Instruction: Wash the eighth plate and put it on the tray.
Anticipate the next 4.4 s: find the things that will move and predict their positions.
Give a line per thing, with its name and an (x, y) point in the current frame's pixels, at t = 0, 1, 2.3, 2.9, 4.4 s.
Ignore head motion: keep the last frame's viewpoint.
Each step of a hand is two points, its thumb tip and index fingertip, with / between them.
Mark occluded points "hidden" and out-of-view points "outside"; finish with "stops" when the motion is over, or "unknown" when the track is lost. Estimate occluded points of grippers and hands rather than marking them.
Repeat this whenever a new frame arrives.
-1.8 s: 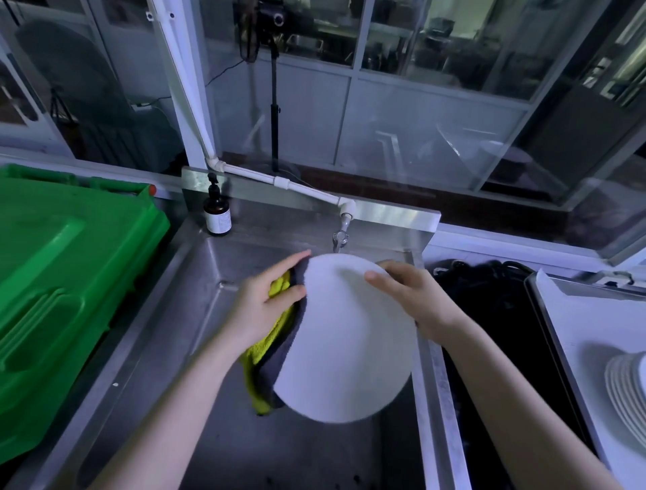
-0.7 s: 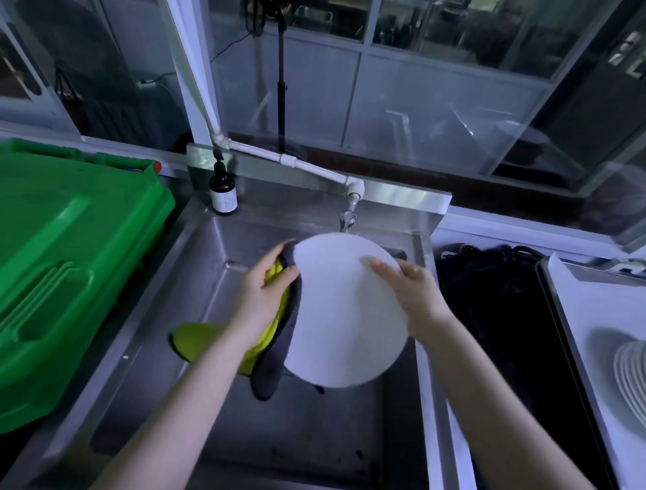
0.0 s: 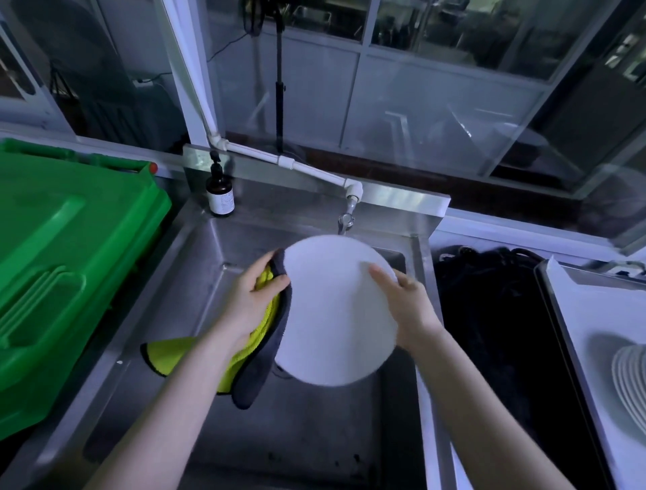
white plate: (331, 310) (315, 285) (339, 298) (341, 274) (352, 316)
yellow and grey cloth: (252, 343) (277, 318) (291, 317) (297, 302) (314, 309)
left hand: (286, 274)/(279, 245) (261, 242)/(268, 240) (314, 277)/(314, 237) (350, 334)/(356, 289) (349, 286)/(370, 254)
right hand: (370, 266)/(363, 276) (329, 318)/(309, 296) (377, 291)/(359, 277) (372, 276)/(357, 261) (354, 295)/(338, 281)

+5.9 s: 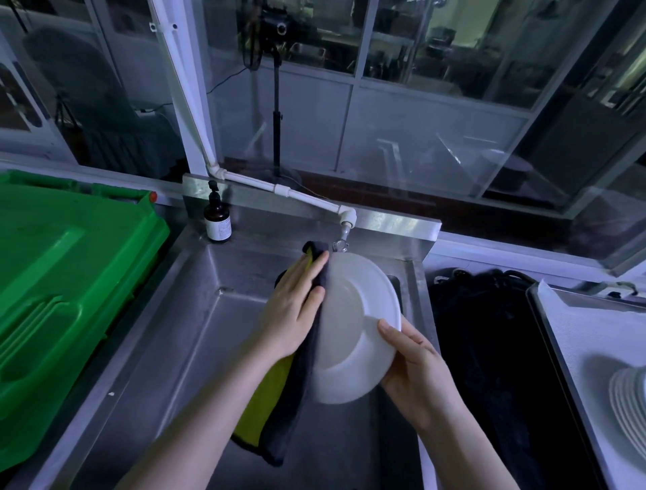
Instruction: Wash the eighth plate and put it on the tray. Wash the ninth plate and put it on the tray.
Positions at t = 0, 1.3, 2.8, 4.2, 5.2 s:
white plate: (347, 327) (382, 326) (635, 392) outside outside
yellow and grey cloth: (283, 374) (317, 353) (568, 441) (611, 440) (363, 355)
left hand: (317, 285)/(325, 252) (333, 309)/(340, 279) (608, 372)/(594, 333) outside (381, 374)/(353, 306)
right hand: (375, 322)/(359, 306) (404, 333)/(391, 322) outside outside (377, 325)/(372, 303)

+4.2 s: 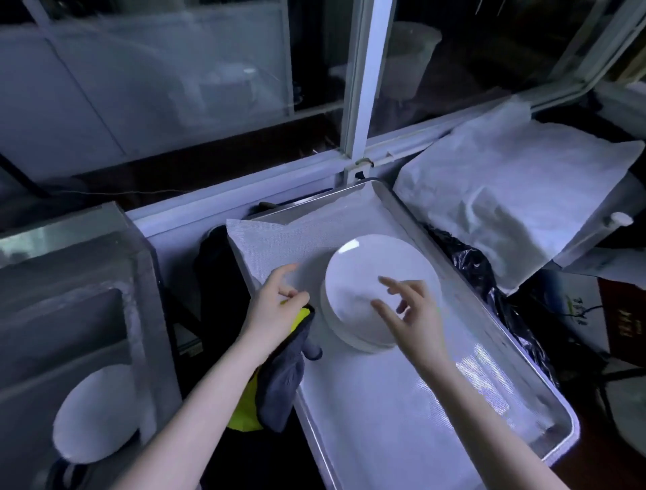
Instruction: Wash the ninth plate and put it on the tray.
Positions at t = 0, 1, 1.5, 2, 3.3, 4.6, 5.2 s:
yellow and grey cloth: (275, 374) outside outside (53, 444) outside outside outside
white plate: (99, 413) (99, 413) (99, 413) (97, 407) (50, 409) outside outside
left hand: (305, 293)/(301, 263) outside outside (58, 428)/(50, 424) outside outside outside
right hand: (375, 302)/(379, 278) outside (53, 405)/(62, 391) (123, 395)/(136, 376) (89, 388)/(75, 384) outside outside

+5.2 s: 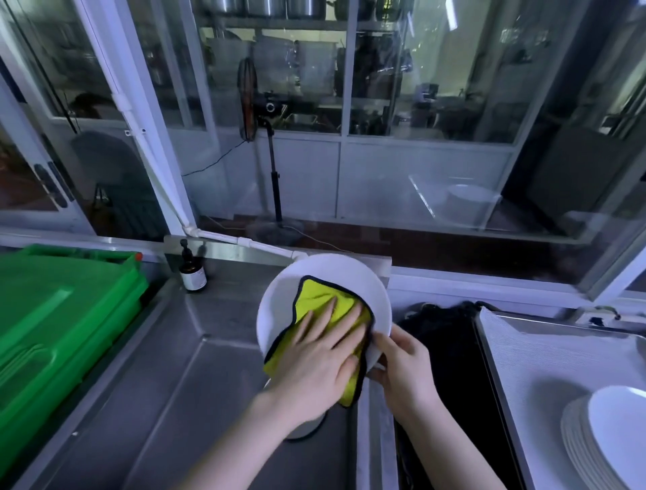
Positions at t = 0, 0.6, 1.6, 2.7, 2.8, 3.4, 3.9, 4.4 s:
yellow and grey cloth: (321, 328) (299, 333) (259, 347) (235, 358) (221, 357) (201, 351) (195, 368) (195, 382)
white plate: (324, 315) (314, 321) (301, 348) (280, 358) (276, 338) (249, 360) (239, 378) (239, 333)
left hand: (355, 356)/(364, 322) (340, 361)/(347, 320) (308, 302)/(298, 267) (265, 312)/(253, 312) (243, 300)/(230, 306) (238, 313)/(238, 295) (222, 324)/(222, 307) (201, 317)/(191, 290)
right hand: (371, 334)/(358, 331) (356, 338)/(346, 341) (347, 336)/(331, 328) (288, 308)/(281, 302) (301, 289)/(294, 294) (259, 305)/(262, 305) (258, 314)/(266, 326) (283, 325)/(282, 333)

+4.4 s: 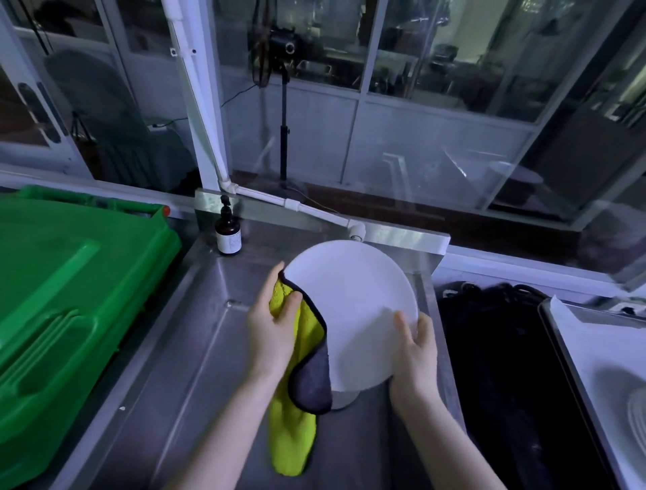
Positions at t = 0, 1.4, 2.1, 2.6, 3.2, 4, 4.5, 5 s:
yellow and grey cloth: (301, 369) (299, 383) (298, 385) (272, 356) (291, 352) (282, 360) (303, 401) (266, 355)
white plate: (346, 315) (330, 315) (333, 322) (348, 352) (360, 360) (351, 367) (324, 332) (324, 311)
left hand: (298, 293)/(286, 261) (279, 295)/(266, 275) (282, 299)/(270, 278) (311, 295)/(315, 271) (327, 300)/(334, 271) (317, 308)/(325, 280) (274, 324)/(264, 312) (271, 287)/(272, 283)
right hand: (394, 309)/(393, 318) (387, 302)/(389, 307) (382, 317)/(373, 327) (368, 289)/(365, 298) (370, 295)/(368, 298) (362, 296)/(360, 308) (378, 316)/(362, 329) (356, 356)/(325, 348)

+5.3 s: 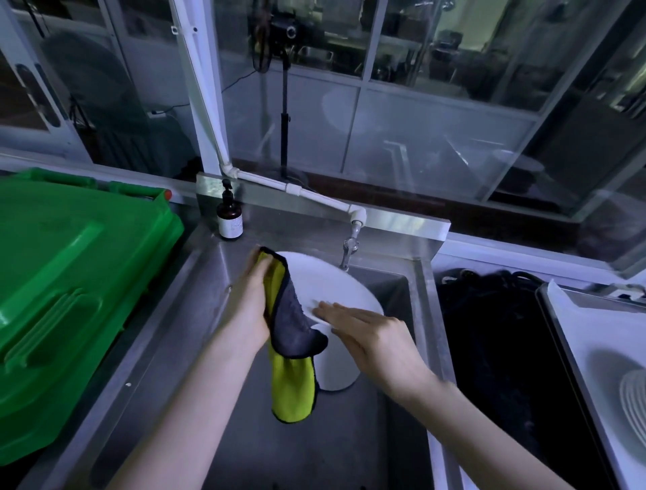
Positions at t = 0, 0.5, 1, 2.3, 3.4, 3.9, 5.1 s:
yellow and grey cloth: (291, 333) (300, 303) (300, 326) (302, 330) (303, 342) (310, 303) (306, 297)
white plate: (325, 293) (335, 308) (341, 310) (345, 305) (352, 295) (356, 303) (372, 278)
left hand: (273, 252)/(273, 250) (329, 271)/(328, 234) (323, 272)/(325, 234) (339, 267)/(344, 235) (313, 279)/(315, 243) (359, 330)/(377, 286) (335, 294)/(339, 271)
right hand: (340, 329)/(316, 308) (344, 308)/(332, 288) (363, 305)/(349, 284) (368, 304)/(353, 284) (377, 304)/(365, 283) (382, 294)/(364, 279) (403, 282)/(396, 266)

